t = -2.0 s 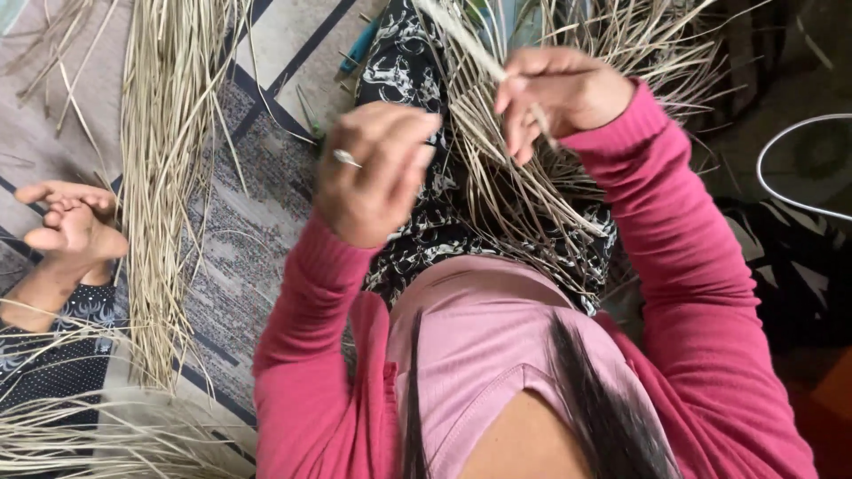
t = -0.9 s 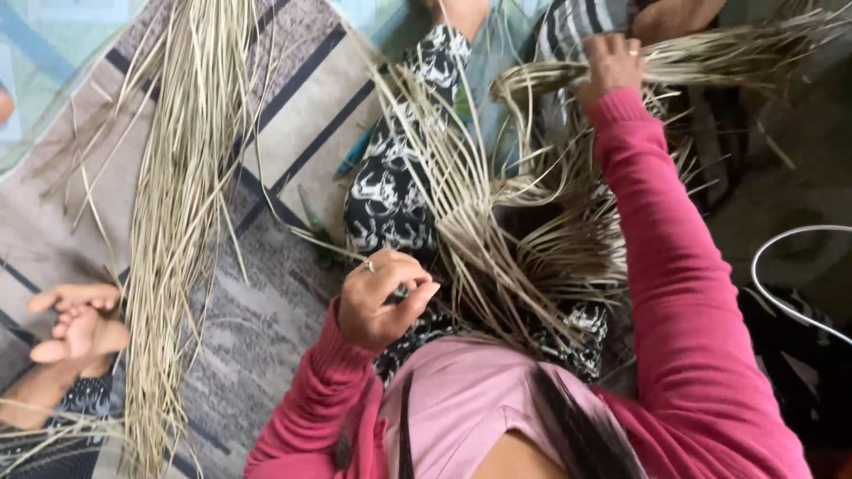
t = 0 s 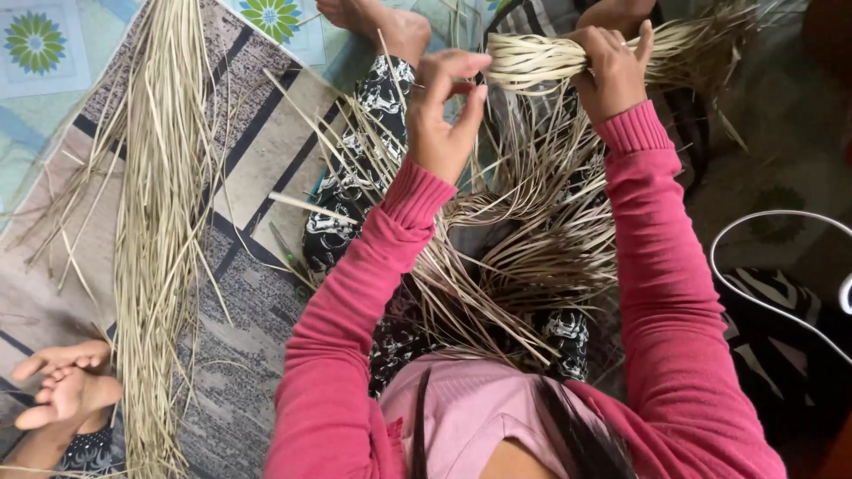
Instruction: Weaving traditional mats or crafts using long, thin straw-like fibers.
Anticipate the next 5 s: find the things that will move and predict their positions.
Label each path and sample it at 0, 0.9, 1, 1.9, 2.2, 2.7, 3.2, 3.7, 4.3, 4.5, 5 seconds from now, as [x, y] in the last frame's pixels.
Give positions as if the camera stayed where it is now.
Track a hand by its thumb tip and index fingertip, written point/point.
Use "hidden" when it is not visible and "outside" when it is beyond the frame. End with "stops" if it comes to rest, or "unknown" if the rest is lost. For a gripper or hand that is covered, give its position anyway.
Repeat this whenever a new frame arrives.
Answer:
tied, folded straw bundle: [612, 59] [604, 64] [605, 65] [582, 84] [447, 159] stops
single straw strand: hidden hidden hidden hidden [359, 288] [398, 272] [379, 233] [380, 263] [354, 244] [390, 251] [406, 235]
left hand: [485, 86]/[483, 59] [477, 90]/[481, 85] [476, 92]/[482, 85] unknown
right hand: [585, 66]/[570, 41] [574, 75]/[560, 51] [573, 76]/[559, 51] [528, 79]/[531, 24] [368, 321]/[341, 285] [474, 242]/[465, 250] [542, 57]/[545, 50] [406, 248]/[404, 251] [509, 100]/[490, 112] [403, 234]/[382, 231] [439, 220]/[438, 224]

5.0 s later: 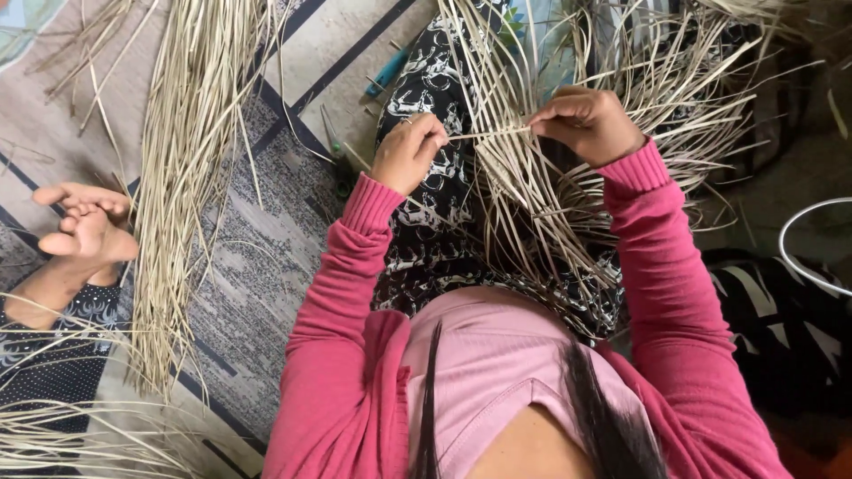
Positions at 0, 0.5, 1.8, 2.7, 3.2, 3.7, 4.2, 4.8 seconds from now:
single straw strand: [490, 133] [492, 136] [416, 175] [426, 173] [426, 173] [467, 147] [473, 143] [491, 129]
left hand: [438, 136]/[438, 139] [473, 148]/[470, 147] [362, 221]/[368, 225] [363, 220]/[365, 225] [358, 218]/[367, 224] [454, 165]/[452, 143] [453, 157]/[458, 157] [465, 150]/[470, 152]
right hand: [535, 123]/[533, 126] [515, 126]/[514, 127] [491, 123]/[499, 124] [491, 129]/[495, 124] [486, 130]/[485, 124] [482, 128]/[484, 129] [486, 128]/[486, 128] [520, 86]/[524, 88]

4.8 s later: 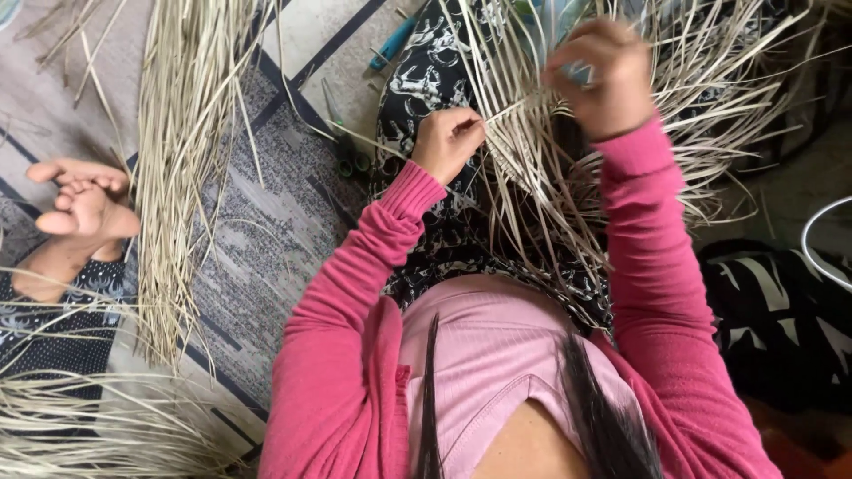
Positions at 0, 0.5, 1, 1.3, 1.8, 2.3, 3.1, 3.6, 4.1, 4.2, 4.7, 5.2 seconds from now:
partly woven straw piece: [572, 120] [572, 121] [575, 122] [575, 124] [574, 124] [579, 121] [579, 121] [583, 123] [586, 125] stops
single straw strand: [513, 106] [513, 112] [517, 112] [514, 119] [495, 129] hidden hidden hidden hidden hidden hidden hidden
left hand: [482, 127]/[487, 129] [481, 132]/[488, 141] [484, 135]/[490, 141] [487, 135]/[492, 143] [485, 138]/[493, 141] [491, 134]/[497, 138] [490, 128]/[494, 138] [495, 129]/[499, 133] [513, 139]/[504, 147] [514, 137]/[518, 120] [506, 124]/[509, 135] [511, 125]/[503, 139]
right hand: [549, 60]/[554, 63] [519, 137]/[545, 131] [519, 139]/[544, 138] [511, 148]/[521, 125] [499, 140]/[497, 140] [492, 111]/[501, 119] [511, 151]/[500, 142] [515, 132]/[519, 134] [508, 92]/[520, 95] [513, 99]/[523, 103] [516, 144]/[515, 142] [524, 134]/[521, 139]

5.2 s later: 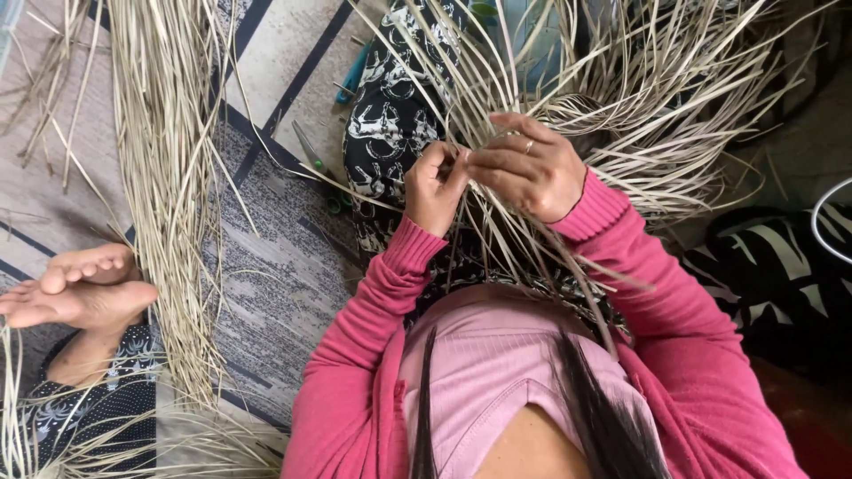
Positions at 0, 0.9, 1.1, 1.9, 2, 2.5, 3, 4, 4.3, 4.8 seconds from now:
partly woven straw piece: [546, 136] [548, 144] [547, 146] [548, 147] [551, 147] [543, 139] [531, 130] [522, 132] [531, 132] [537, 129]
left hand: [468, 151]/[463, 164] [474, 158]/[474, 152] [472, 157]/[474, 148] [475, 152]/[476, 153] [476, 151]/[475, 150] [469, 143]/[471, 156] [448, 127]/[439, 150] [443, 130]/[437, 144] [443, 125]/[446, 131] [449, 120]/[451, 132]
right hand: [472, 168]/[472, 172] [488, 125]/[488, 118] [483, 138]/[477, 135] [644, 7]/[618, 15] [561, 75]/[557, 84] [514, 214]/[519, 218] [508, 216]/[518, 212] [469, 202]/[472, 187] [479, 264]/[477, 235] [552, 273]/[554, 268]

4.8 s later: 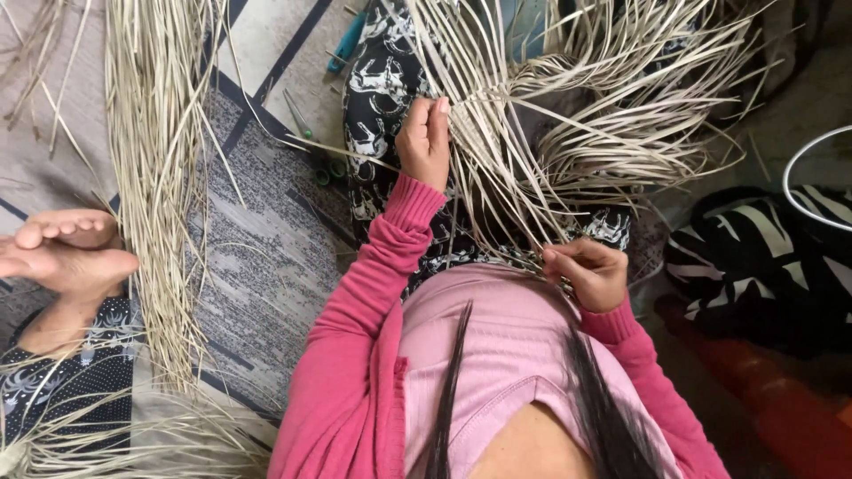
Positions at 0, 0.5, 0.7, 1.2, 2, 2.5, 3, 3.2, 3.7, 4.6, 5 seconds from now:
partly woven straw piece: [532, 109] [549, 110] [548, 106] [536, 112] [539, 112] [524, 114] [537, 96] [534, 93] [560, 109] [544, 98] [544, 98]
thin straw offcut: hidden hidden hidden hidden hidden hidden hidden hidden [565, 250] [344, 265] hidden
left hand: [445, 100]/[447, 114] [455, 117]/[458, 122] [454, 121]/[456, 124] [452, 128]/[439, 118] [607, 225]/[607, 219] [594, 217]/[580, 214] [580, 212]/[577, 221] [588, 210]/[589, 216] [592, 248]/[607, 242] [259, 266]/[224, 256] [452, 135]/[460, 105]
right hand: [548, 256]/[549, 251] [509, 122]/[515, 99] [472, 140]/[489, 115] [498, 171]/[514, 167] [608, 236]/[606, 240] [602, 233]/[600, 237] [604, 215]/[596, 230] [602, 215]/[591, 219] [588, 279]/[579, 249] [598, 297]/[597, 295] [634, 287]/[639, 265]

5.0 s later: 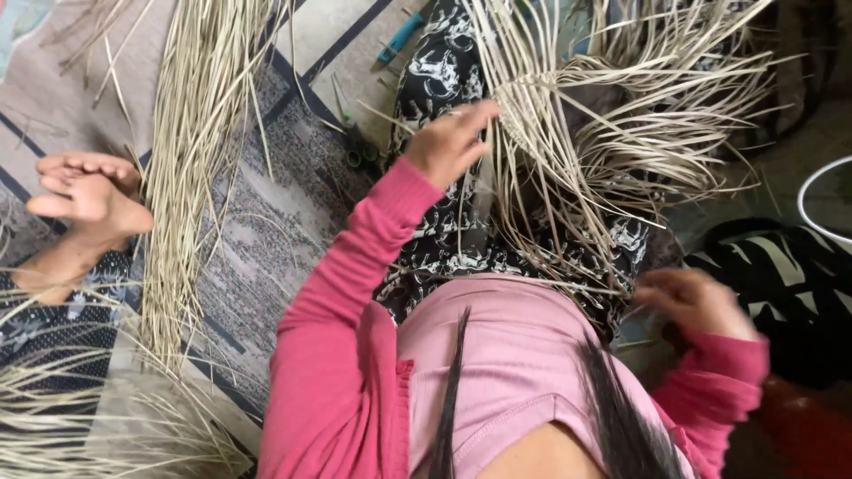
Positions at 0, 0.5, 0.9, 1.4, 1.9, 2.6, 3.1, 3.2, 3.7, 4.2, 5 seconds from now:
partly woven straw piece: [575, 106] [586, 115] [574, 109] [571, 112] [563, 114] [560, 125] [564, 132] [563, 134] [576, 131] [565, 127] [576, 108]
left hand: [482, 138]/[495, 107] [531, 147]/[558, 164] [508, 135]/[500, 131] [547, 90]/[496, 89] [542, 86]/[509, 82] [532, 108]/[519, 87] [533, 110]/[517, 94] [533, 110]/[515, 93] [522, 115]/[514, 64] [514, 124]/[520, 108] [534, 83]/[544, 74]
right hand: [642, 302]/[647, 283] [522, 142]/[558, 69] [518, 208]/[532, 144] [513, 218]/[527, 158] [563, 112]/[567, 128] [597, 121]/[581, 116] [547, 113]/[550, 102] [545, 111]/[550, 103] [513, 84]/[513, 94] [338, 167]/[321, 169] [570, 112]/[576, 95]

